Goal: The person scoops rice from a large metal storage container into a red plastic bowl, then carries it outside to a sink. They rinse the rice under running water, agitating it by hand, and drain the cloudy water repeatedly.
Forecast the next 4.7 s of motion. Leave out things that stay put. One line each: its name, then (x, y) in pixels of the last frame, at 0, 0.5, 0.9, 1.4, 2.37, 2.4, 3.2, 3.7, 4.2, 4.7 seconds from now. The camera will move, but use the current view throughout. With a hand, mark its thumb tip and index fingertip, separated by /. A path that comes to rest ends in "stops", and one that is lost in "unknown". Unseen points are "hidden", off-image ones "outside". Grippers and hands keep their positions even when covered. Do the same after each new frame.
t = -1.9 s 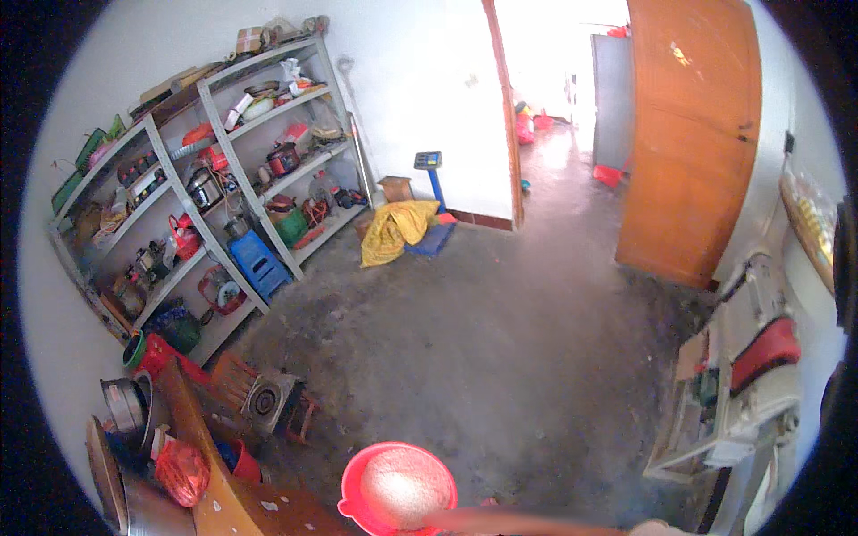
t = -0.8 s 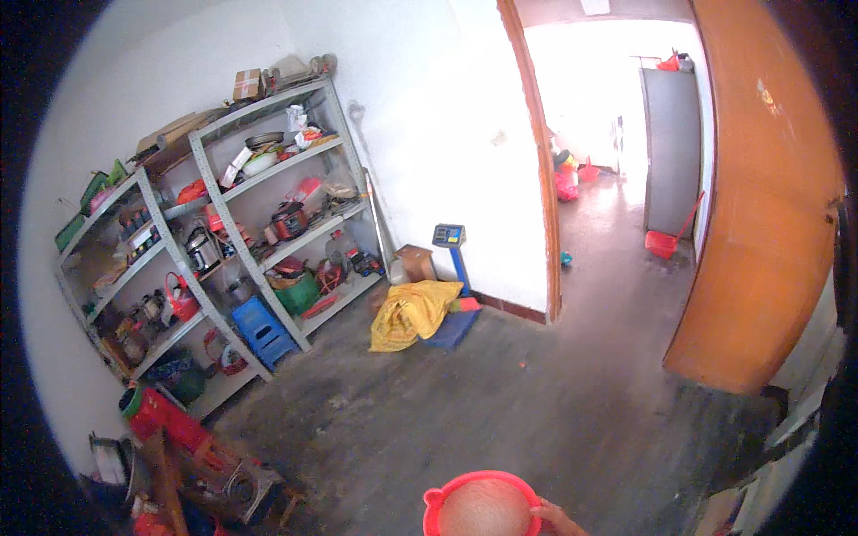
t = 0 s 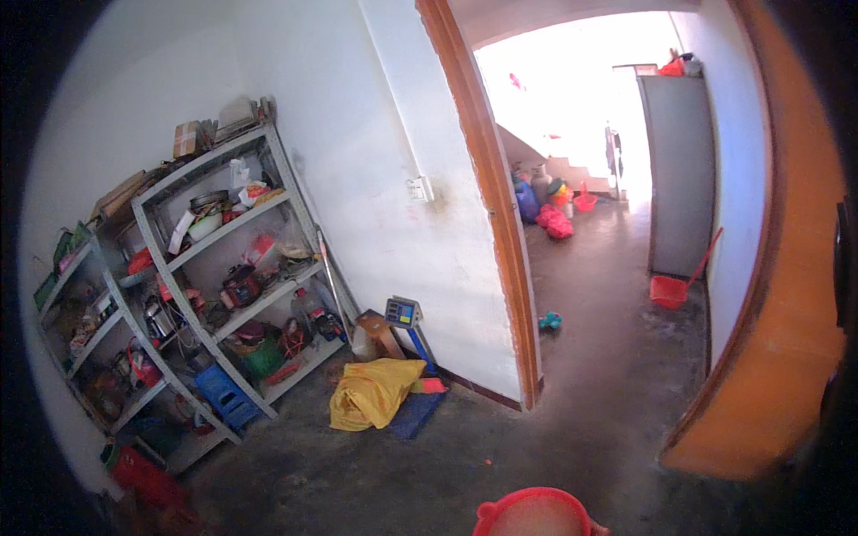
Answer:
red plastic handled bowl of rice: (534, 519) (561, 395) (605, 308) (595, 246) (606, 190) (606, 189) (610, 171) (610, 156) (622, 151) (634, 146)
left hand: (499, 504)/(501, 509) (554, 412)/(554, 421) (587, 323)/(585, 333) (595, 258)/(593, 264) (608, 192)/(605, 197) (608, 191)/(605, 196) (608, 172)/(607, 175) (609, 156)/(608, 159) (618, 150)/(618, 153) (630, 144)/(630, 146)
right hand: outside/(576, 513) (591, 394)/(594, 374) (629, 308)/(634, 301) (616, 245)/(612, 238) (619, 191)/(617, 191) (619, 189)/(617, 189) (618, 169)/(619, 173) (609, 153)/(608, 153) (619, 148)/(620, 149) (637, 139)/(637, 138)

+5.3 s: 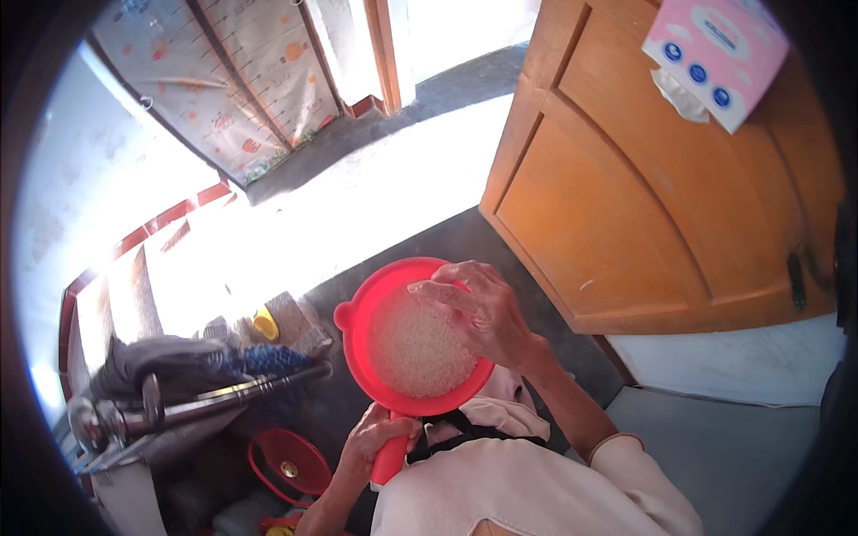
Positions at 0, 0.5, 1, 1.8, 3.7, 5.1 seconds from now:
red plastic handled bowl of rice: (418, 335) (384, 140) (409, 35) (505, 1) (668, 42) (716, 56)
left hand: (417, 426)/(418, 418) (374, 190)/(379, 187) (384, 72)/(389, 75) outside (655, 26)/(657, 32) (708, 51)/(708, 54)
right hand: (441, 297)/(435, 288) (445, 81)/(441, 88) (442, 12)/(443, 12) (539, 10)/(532, 20) unknown

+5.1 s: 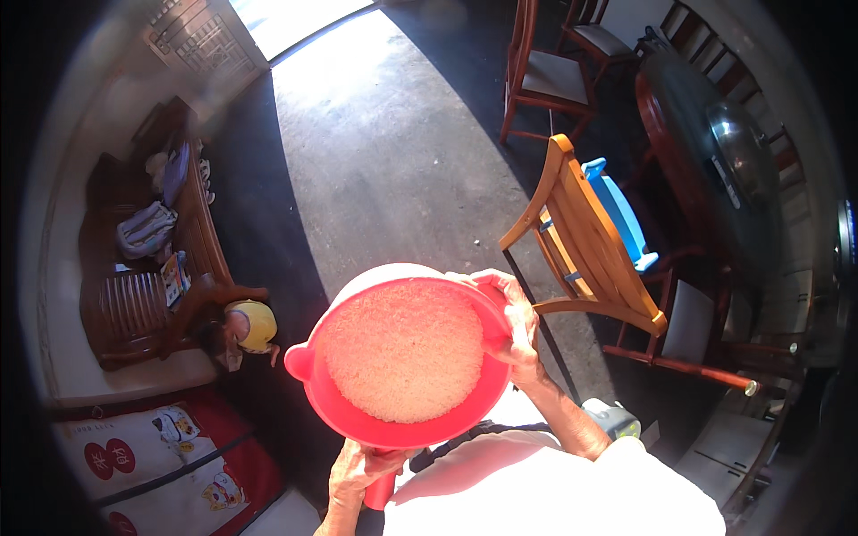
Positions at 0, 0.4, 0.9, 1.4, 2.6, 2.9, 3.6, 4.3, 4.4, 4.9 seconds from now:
red plastic handled bowl of rice: (408, 354) (329, 142) (322, 34) outside outside outside outside outside outside outside
left hand: (425, 459)/(418, 425) (326, 222)/(335, 208) (304, 71)/(311, 73) (297, 13)/(299, 18) outside outside outside outside outside outside
right hand: (492, 363)/(489, 293) (374, 109)/(386, 94) (349, 5)/(358, 10) outside outside outside outside outside outside outside

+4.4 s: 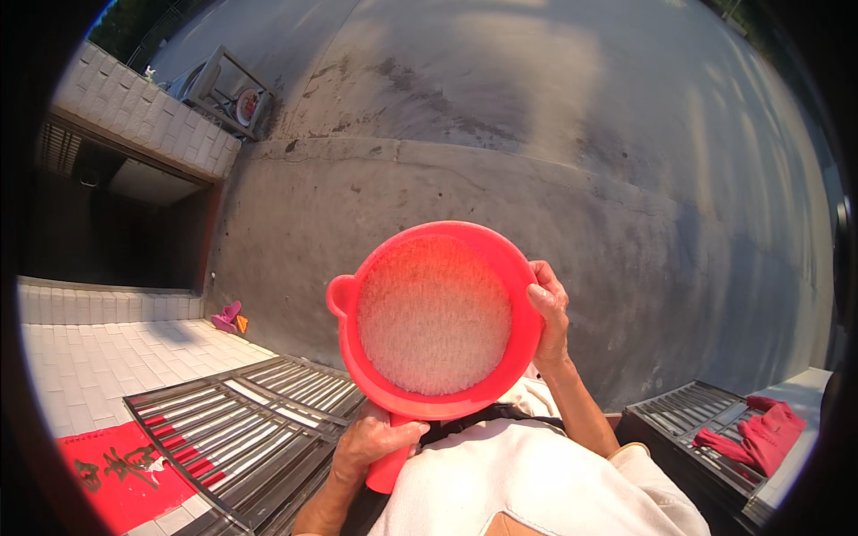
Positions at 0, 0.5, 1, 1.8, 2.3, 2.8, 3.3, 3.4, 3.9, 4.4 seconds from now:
red plastic handled bowl of rice: (440, 320) (360, 145) (292, 71) (266, 28) (269, 19) (240, 24) (219, 30) (216, 31) (211, 47) (210, 53)
left hand: (414, 435)/(414, 416) (327, 228)/(331, 230) (278, 112)/(281, 117) (254, 44)/(262, 46) (266, 25)/(270, 27) (245, 23)/(249, 25) (231, 19)/(233, 21) (227, 20)/(229, 22) (225, 33)/(227, 33) (220, 38)/(222, 38)
right hand: (529, 289)/(520, 279) (420, 109)/(424, 120) (326, 38)/(336, 47) (286, 8)/(292, 11) (282, 5)/(288, 8) (252, 11)/(252, 14) (239, 5)/(239, 7) (235, 6)/(235, 8) (186, 28)/(189, 29) (149, 62)/(145, 70)

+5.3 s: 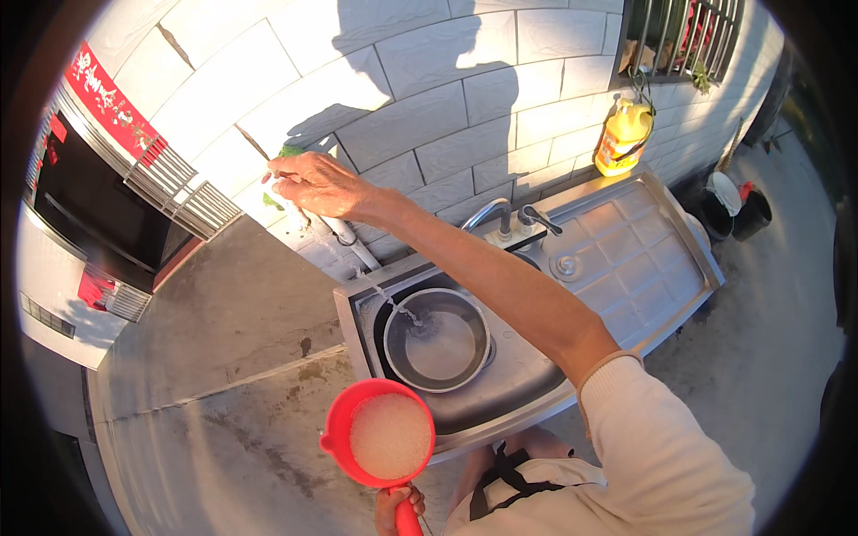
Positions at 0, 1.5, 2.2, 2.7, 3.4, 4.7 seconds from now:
red plastic handled bowl of rice: (381, 431) (419, 346) (420, 340) (424, 341) stops
left hand: (406, 487)/(408, 491) (425, 397)/(424, 400) (432, 381)/(429, 385) (434, 379)/(430, 382) (432, 391)/(429, 397) (446, 393)/(444, 402)
right hand: (276, 189)/(272, 179) (469, 324)/(473, 309) (453, 354)/(450, 343) (457, 379)/(455, 374) (456, 367)/(457, 366) (427, 322)/(430, 323)

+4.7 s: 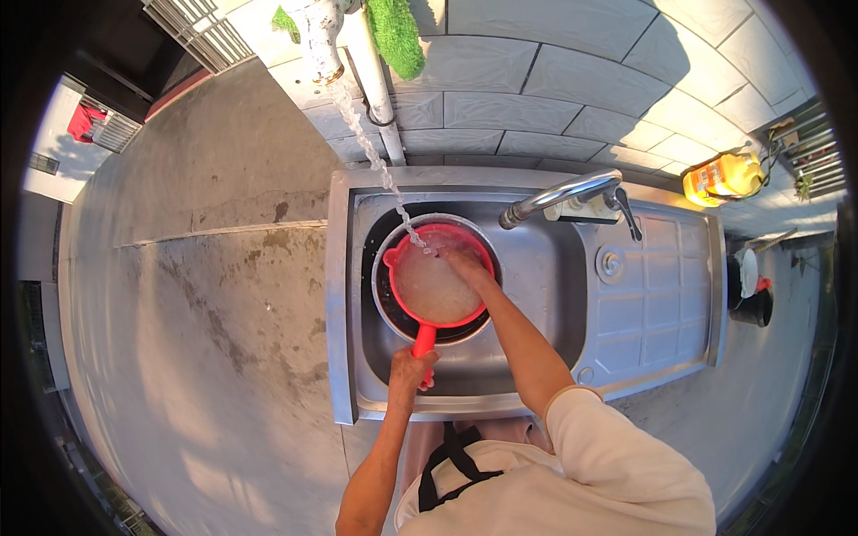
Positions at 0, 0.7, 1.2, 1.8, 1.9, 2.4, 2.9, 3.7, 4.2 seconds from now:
right hand: (440, 249)/(439, 249) (417, 269)/(414, 277) (419, 311)/(422, 305) (420, 269)/(429, 263) (423, 265)/(432, 259) (408, 289)/(407, 294) (399, 289)/(403, 292) (427, 275)/(429, 269) (402, 299)/(403, 298)

